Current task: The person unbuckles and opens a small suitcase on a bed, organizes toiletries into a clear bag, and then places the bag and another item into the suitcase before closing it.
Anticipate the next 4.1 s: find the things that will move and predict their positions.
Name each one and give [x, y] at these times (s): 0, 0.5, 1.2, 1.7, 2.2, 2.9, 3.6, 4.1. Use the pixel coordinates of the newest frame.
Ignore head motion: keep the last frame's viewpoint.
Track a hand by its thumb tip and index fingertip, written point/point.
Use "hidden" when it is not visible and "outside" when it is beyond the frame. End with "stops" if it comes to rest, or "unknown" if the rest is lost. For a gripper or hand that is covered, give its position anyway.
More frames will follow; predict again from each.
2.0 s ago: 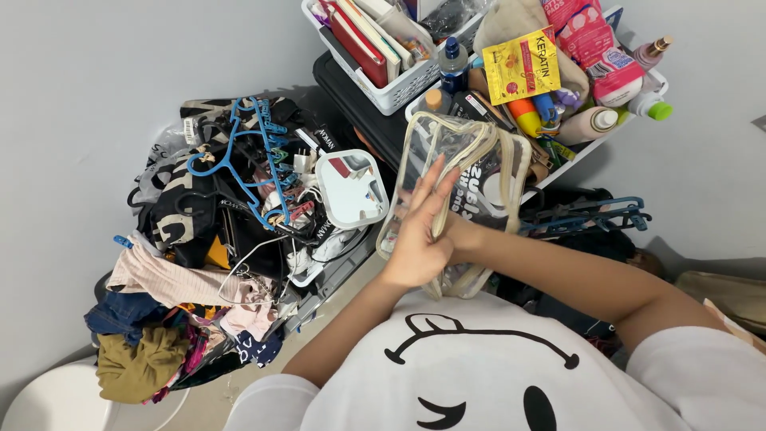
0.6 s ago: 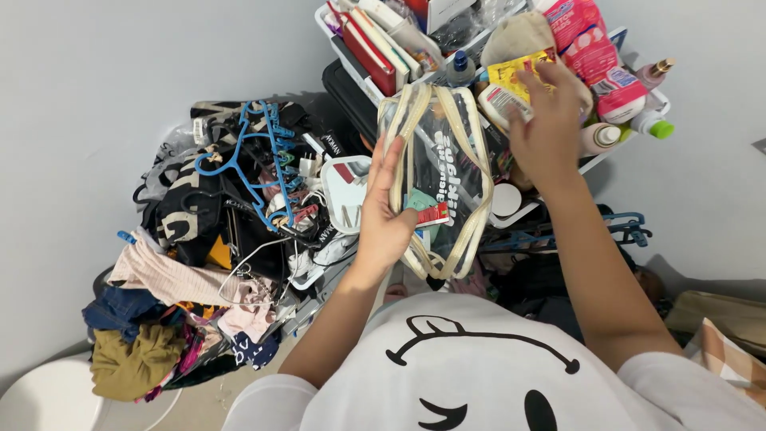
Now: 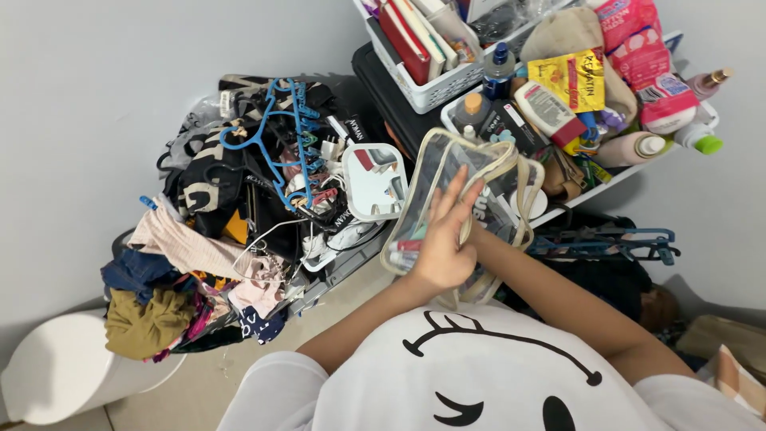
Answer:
clear hygiene kit bag with cream trim: [467, 204] [465, 186] [464, 206] [461, 201] [468, 197] [464, 183] [466, 176] [522, 203]
mint-green bath towel packet: [450, 209] [455, 220] [591, 70] [567, 70] [572, 74] [566, 81] [573, 80] [573, 80]
red toothpaste tube: [409, 245] [462, 241] [610, 48] [572, 65] [559, 88] [535, 105] [546, 115] [546, 115]
left hand: [463, 245]/[483, 180] [437, 224]/[444, 157] [429, 229]/[440, 161] [427, 225]/[435, 155] [434, 220]/[442, 148] [433, 209]/[436, 137] [435, 211]/[433, 129] [503, 279]/[546, 219]
right hand: [429, 224]/[426, 208] [456, 253]/[457, 210] [582, 78]/[617, 41] [564, 94]/[600, 35] [552, 107]/[571, 77] [540, 125]/[560, 98] [516, 172]/[543, 123] [590, 152]/[585, 116]

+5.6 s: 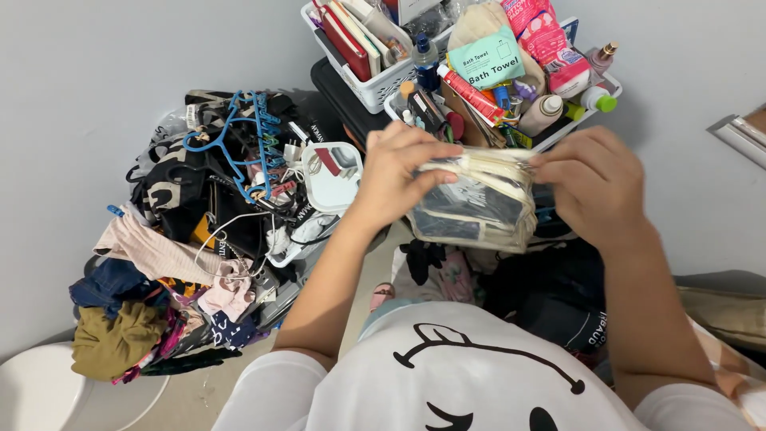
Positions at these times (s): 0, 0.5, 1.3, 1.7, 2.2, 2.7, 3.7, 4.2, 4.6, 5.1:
clear hygiene kit bag with cream trim: [473, 198] [382, 169] [338, 164] outside outside outside hidden hidden hidden hidden
left hand: [453, 181]/[457, 153] [280, 127]/[279, 119] [255, 156]/[262, 155] outside [377, 1]/[382, 8] [379, 113]/[383, 103] outside outside outside outside
right hand: [554, 167]/[547, 171] [518, 187]/[504, 191] [450, 184]/[461, 186] [469, 204]/[480, 192] [435, 137]/[443, 122] [416, 118]/[430, 92] outside outside outside outside

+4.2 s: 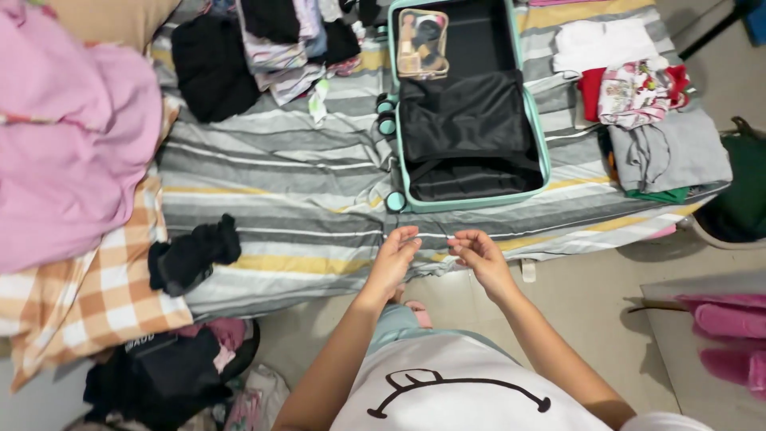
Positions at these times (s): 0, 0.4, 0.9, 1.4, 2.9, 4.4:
clear makeup pouch filled with cosmetics: [423, 44] [423, 44] [423, 44] [427, 46] [435, 54] [375, 313]
left hand: [417, 242]/[416, 230] [425, 192]/[422, 184] [414, 91]/[406, 83] [431, 67]/[406, 75] [430, 74]/[424, 85] [358, 321]/[370, 302]
right hand: [459, 247]/[458, 236] [473, 218]/[474, 209] [465, 129]/[469, 122] [476, 118]/[479, 118] [467, 193]/[470, 193] [412, 300]/[372, 258]

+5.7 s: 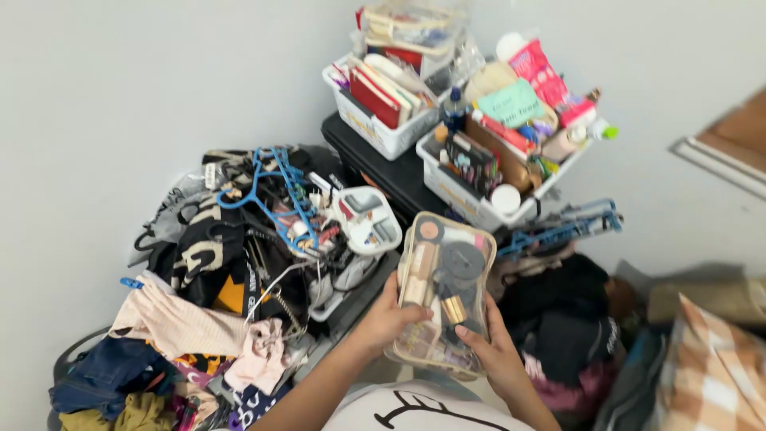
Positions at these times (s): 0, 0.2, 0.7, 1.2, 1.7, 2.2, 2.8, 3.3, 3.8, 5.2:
clear makeup pouch filled with cosmetics: [440, 293] [459, 201] outside [426, 6] outside outside hidden hidden hidden hidden
left hand: [426, 314]/[416, 269] [434, 229]/[418, 184] outside [407, 30]/[403, 10] [420, 31]/[420, 5] [506, 219]/[527, 207] outside outside outside outside
right hand: [461, 328]/[475, 291] [472, 249]/[487, 206] outside [421, 50]/[454, 25] [422, 50]/[440, 24] [507, 232]/[507, 224] outside outside outside outside

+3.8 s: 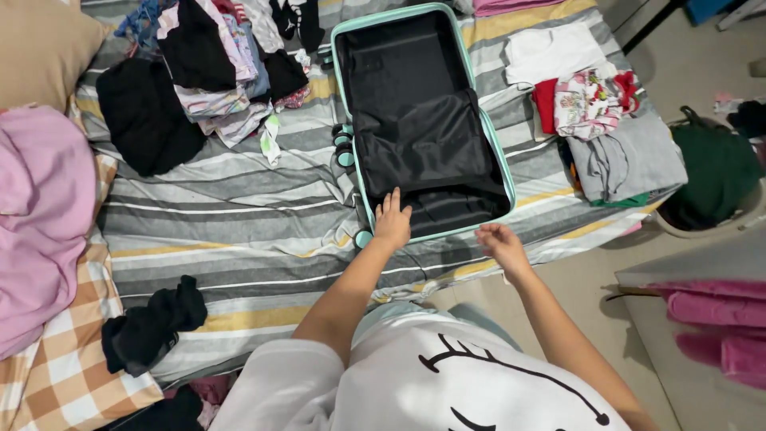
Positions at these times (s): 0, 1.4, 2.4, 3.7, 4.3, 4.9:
small mint-green suitcase with black lining: [419, 123] [416, 122] [413, 120] [410, 160] [409, 157] [401, 156]
left hand: [407, 228]/[407, 205] [361, 111]/[355, 105] [362, 155]/[354, 143] [403, 230]/[389, 231] stops
right hand: [484, 234]/[483, 228] [440, 88]/[442, 81] [506, 196]/[502, 196] [417, 198]/[407, 190] [417, 229]/[405, 221] [412, 224]/[407, 219]

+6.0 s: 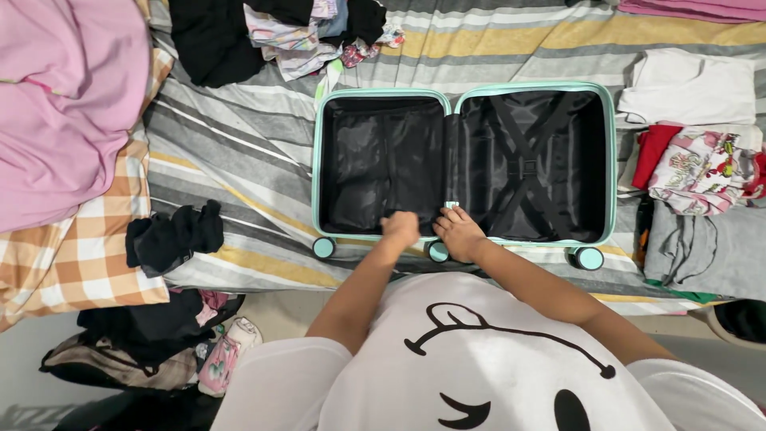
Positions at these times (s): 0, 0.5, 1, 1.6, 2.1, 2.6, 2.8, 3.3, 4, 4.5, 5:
small mint-green suitcase with black lining: [461, 168] [465, 170] [464, 185] [452, 186] [443, 184] [444, 184] [447, 182] [446, 186] [436, 187] [444, 189] [461, 187]
left hand: [412, 232]/[413, 228] [321, 218]/[322, 214] [341, 274]/[342, 273] [334, 272]/[331, 270] [347, 271]/[340, 272] [348, 272]/[341, 275] [349, 275]/[341, 277] [354, 287]/[343, 288] [313, 207]/[298, 198] [305, 196]/[299, 191] [302, 192]/[300, 187]
right hand: [445, 239]/[434, 224] [428, 231]/[432, 232] [385, 262]/[379, 257] [339, 275]/[337, 268] [344, 267]/[345, 264] [340, 271]/[341, 267] [338, 271]/[339, 267] [329, 259]/[329, 260] [298, 192]/[300, 190] [310, 157]/[317, 159] [419, 123]/[428, 126]

